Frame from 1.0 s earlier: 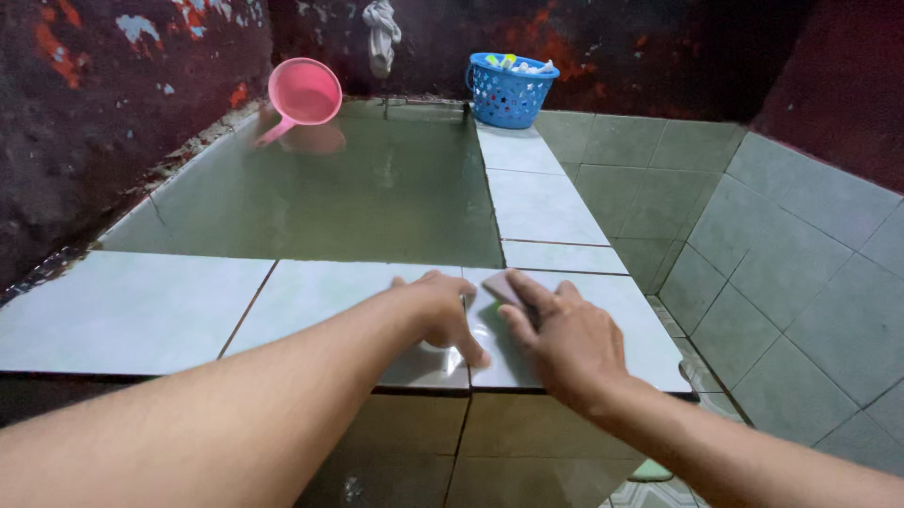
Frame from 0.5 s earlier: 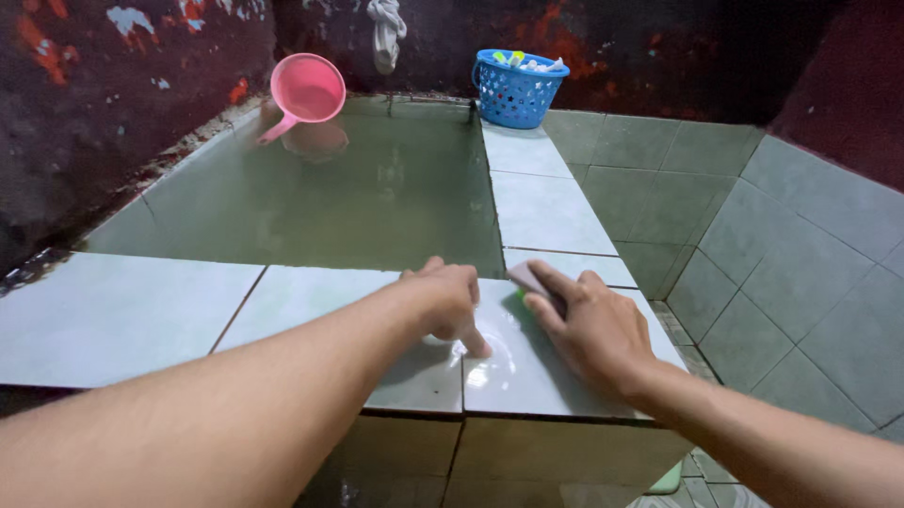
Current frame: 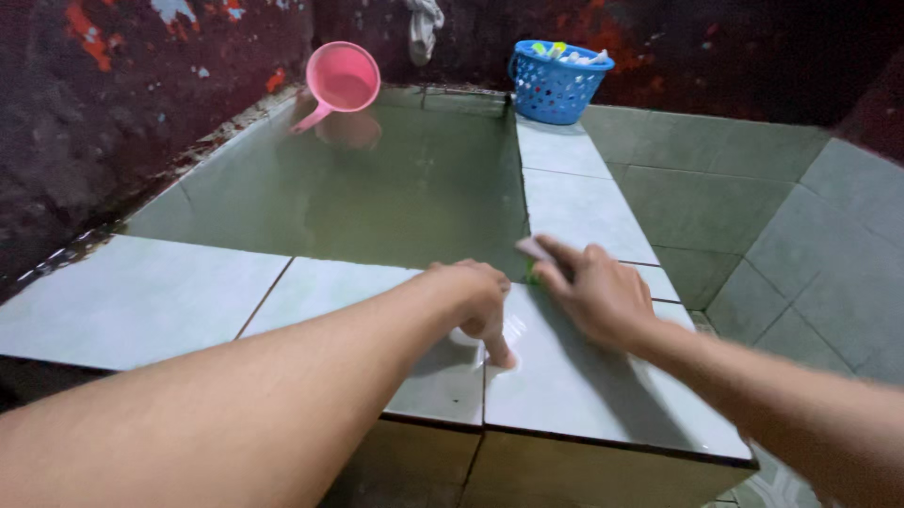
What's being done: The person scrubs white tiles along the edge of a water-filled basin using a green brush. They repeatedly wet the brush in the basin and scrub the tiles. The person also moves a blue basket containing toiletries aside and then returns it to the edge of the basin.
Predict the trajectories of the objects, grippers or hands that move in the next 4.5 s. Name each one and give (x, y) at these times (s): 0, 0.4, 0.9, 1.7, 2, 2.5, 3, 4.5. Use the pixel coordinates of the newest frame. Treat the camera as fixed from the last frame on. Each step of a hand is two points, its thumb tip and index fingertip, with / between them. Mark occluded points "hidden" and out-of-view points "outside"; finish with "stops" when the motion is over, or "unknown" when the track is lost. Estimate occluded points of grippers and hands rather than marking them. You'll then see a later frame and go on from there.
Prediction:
green-bristled scrub brush: (538, 258) (527, 263) (634, 252) (585, 262) (580, 273) (685, 397) (740, 431) (410, 360)
left hand: (506, 373)/(501, 292) (491, 361)/(487, 308) (502, 362)/(494, 288) (507, 358)/(489, 297) (508, 359)/(498, 287) (508, 358)/(501, 297) (509, 357)/(495, 324) (315, 386)/(324, 331)
right hand: (542, 273)/(547, 247) (529, 276)/(527, 241) (624, 257)/(631, 233) (580, 272)/(588, 246) (574, 291)/(585, 259) (688, 409)/(684, 347) (742, 446)/(748, 388) (399, 374)/(429, 333)

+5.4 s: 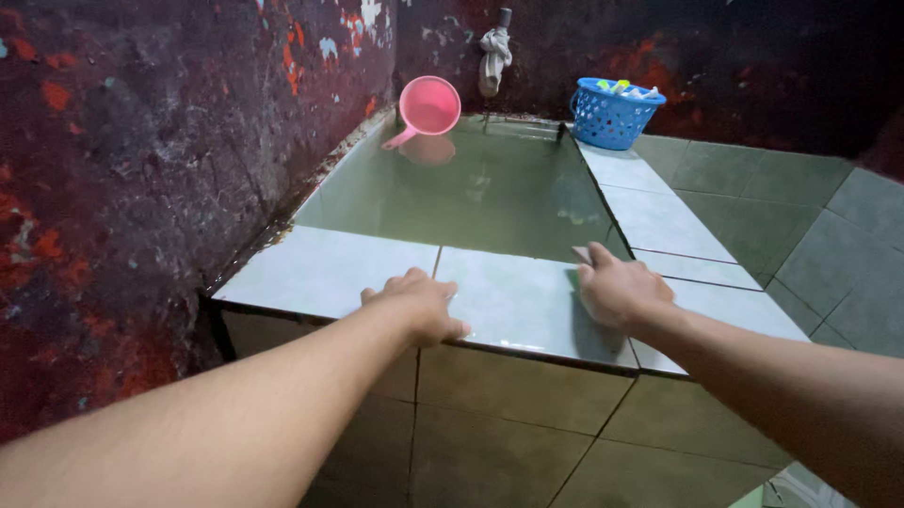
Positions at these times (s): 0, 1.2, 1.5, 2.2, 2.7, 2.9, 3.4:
green-bristled scrub brush: (583, 261) (425, 242) (404, 305) (423, 254) (420, 254) (369, 321) (354, 308)
left hand: (469, 332)/(452, 298) (461, 343)/(433, 300) (395, 329)/(375, 294) (382, 321)/(361, 284) (370, 331)/(346, 297) (370, 324)/(343, 287) (351, 327)/(335, 300)
right hand: (576, 265)/(589, 244) (427, 250)/(430, 224) (430, 315)/(412, 278) (420, 267)/(410, 237) (431, 255)/(420, 239) (400, 326)/(377, 287) (380, 320)/(355, 283)

